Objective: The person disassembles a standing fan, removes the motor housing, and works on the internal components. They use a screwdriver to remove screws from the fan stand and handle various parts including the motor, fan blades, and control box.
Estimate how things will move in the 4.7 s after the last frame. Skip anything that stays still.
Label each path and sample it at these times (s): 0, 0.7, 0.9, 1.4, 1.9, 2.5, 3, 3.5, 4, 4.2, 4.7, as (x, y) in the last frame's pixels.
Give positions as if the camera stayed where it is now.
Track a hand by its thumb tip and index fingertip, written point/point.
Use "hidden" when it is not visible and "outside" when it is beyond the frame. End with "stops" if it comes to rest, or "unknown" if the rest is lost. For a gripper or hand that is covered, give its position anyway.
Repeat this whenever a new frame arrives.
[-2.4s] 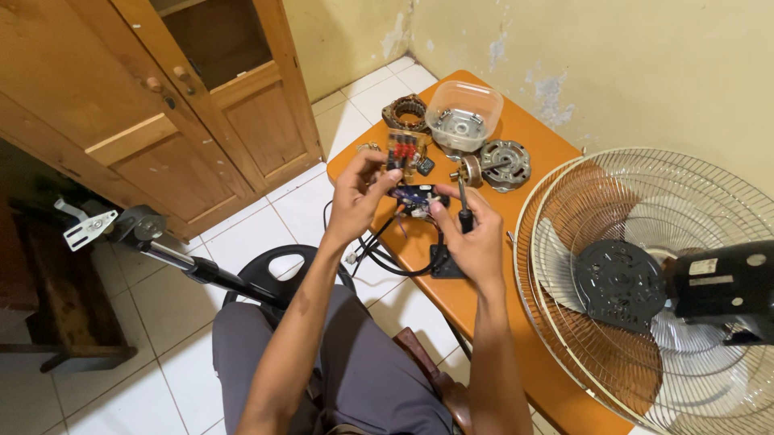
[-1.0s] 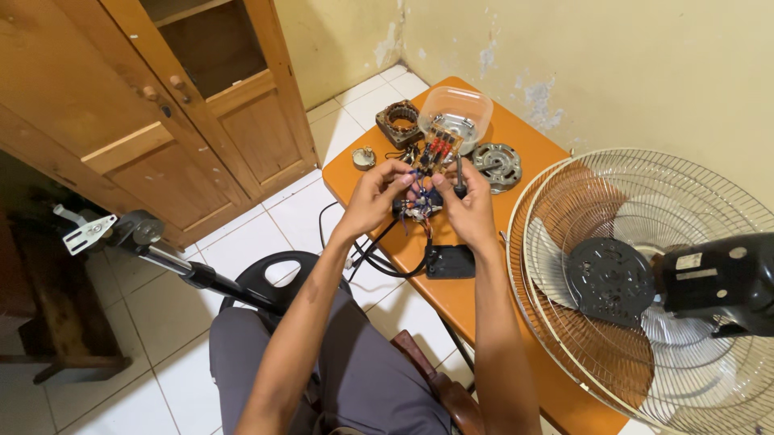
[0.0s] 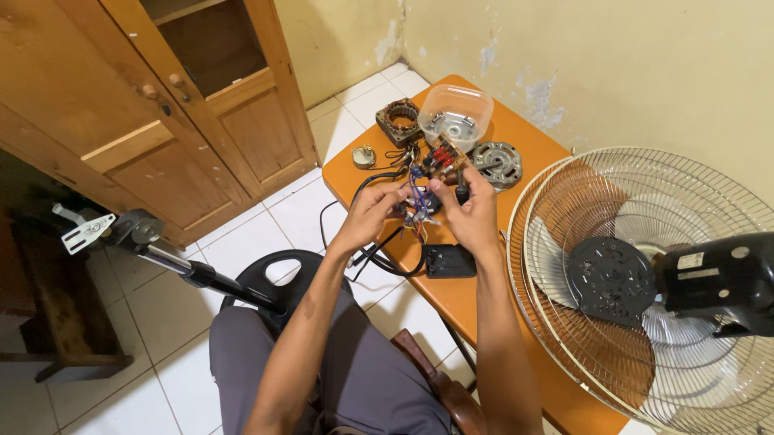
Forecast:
green circuit board with wires: (444, 157) (431, 162) (421, 165) (459, 177) (423, 191) (415, 203) (419, 223) (422, 205) (394, 173) (380, 164) (376, 165)
black-handled screwdriver: (461, 188) (459, 210) (453, 221) (433, 224) (448, 222) (452, 207) (469, 198) (478, 193) (475, 197) (469, 204) (458, 216)
left hand: (401, 191)/(417, 196) (408, 201)/(411, 197) (406, 198)/(411, 188) (416, 202)/(418, 187) (394, 212)/(402, 204) (400, 220)/(398, 212) (391, 214)/(396, 206) (370, 183)/(388, 215) (389, 184)/(396, 183) (385, 175)/(377, 173) (388, 174)/(382, 166)
right hand: (433, 181)/(438, 181) (426, 216)/(434, 201) (423, 223)/(425, 215) (400, 240)/(411, 212) (421, 239)/(431, 200) (424, 200)/(434, 202) (448, 185)/(449, 202) (459, 178)/(451, 186) (451, 184)/(447, 191) (444, 191)/(446, 208) (428, 206)/(431, 199)

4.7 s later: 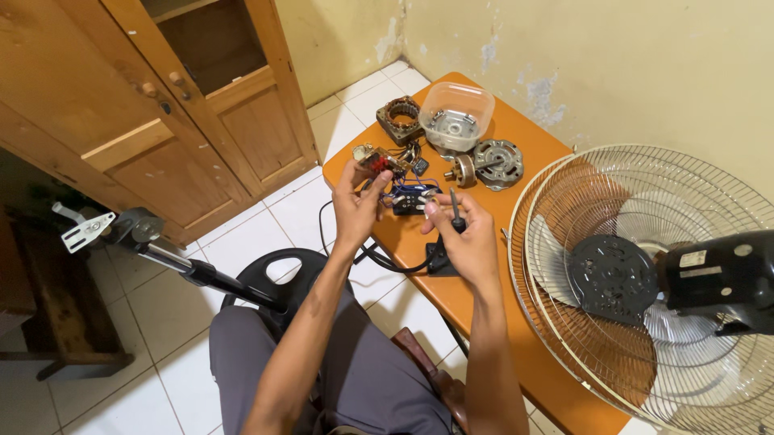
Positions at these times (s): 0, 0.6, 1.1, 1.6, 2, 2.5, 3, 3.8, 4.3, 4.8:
green circuit board with wires: (375, 164) (385, 176) (361, 162) (361, 157) (379, 172) (391, 180) (385, 173) (387, 167) (388, 176) (395, 176)
black-handled screwdriver: (457, 216) (436, 219) (391, 247) (466, 206) (429, 233) (433, 215) (453, 211) (449, 210) (433, 219) (441, 217)
black power cable: (387, 263) (386, 262) (362, 247) (385, 256) stops
left hand: (387, 174)/(381, 165) (394, 188)/(379, 175) (367, 167)/(350, 167) (366, 167)/(356, 151) (384, 180)/(370, 158) (387, 195)/(387, 161) (387, 181)/(383, 161) (384, 181)/(379, 159) (381, 179)/(381, 157) (373, 181)/(389, 148)
right hand: (427, 206)/(430, 199) (408, 213)/(422, 189) (378, 245)/(405, 197) (436, 205)/(432, 193) (400, 239)/(392, 223) (399, 216)/(406, 194) (419, 208)/(422, 207) (427, 199)/(428, 198) (402, 218)/(406, 216) (412, 210)/(416, 207)

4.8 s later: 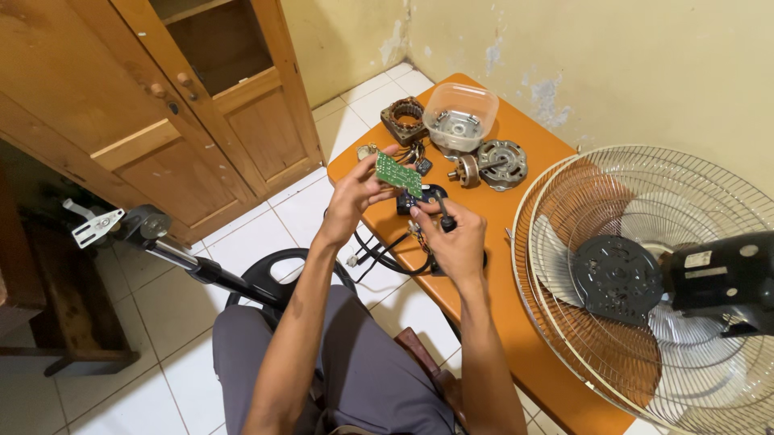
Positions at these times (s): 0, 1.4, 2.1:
green circuit board with wires: (399, 175) (399, 182) (375, 173)
black-handled screwdriver: (445, 216) (467, 214) (436, 226)
left hand: (377, 180)/(393, 148) (412, 200)/(407, 170) (382, 189)/(379, 156)
right hand: (416, 209)/(420, 206) (451, 216)/(444, 190) (423, 236)/(423, 229)

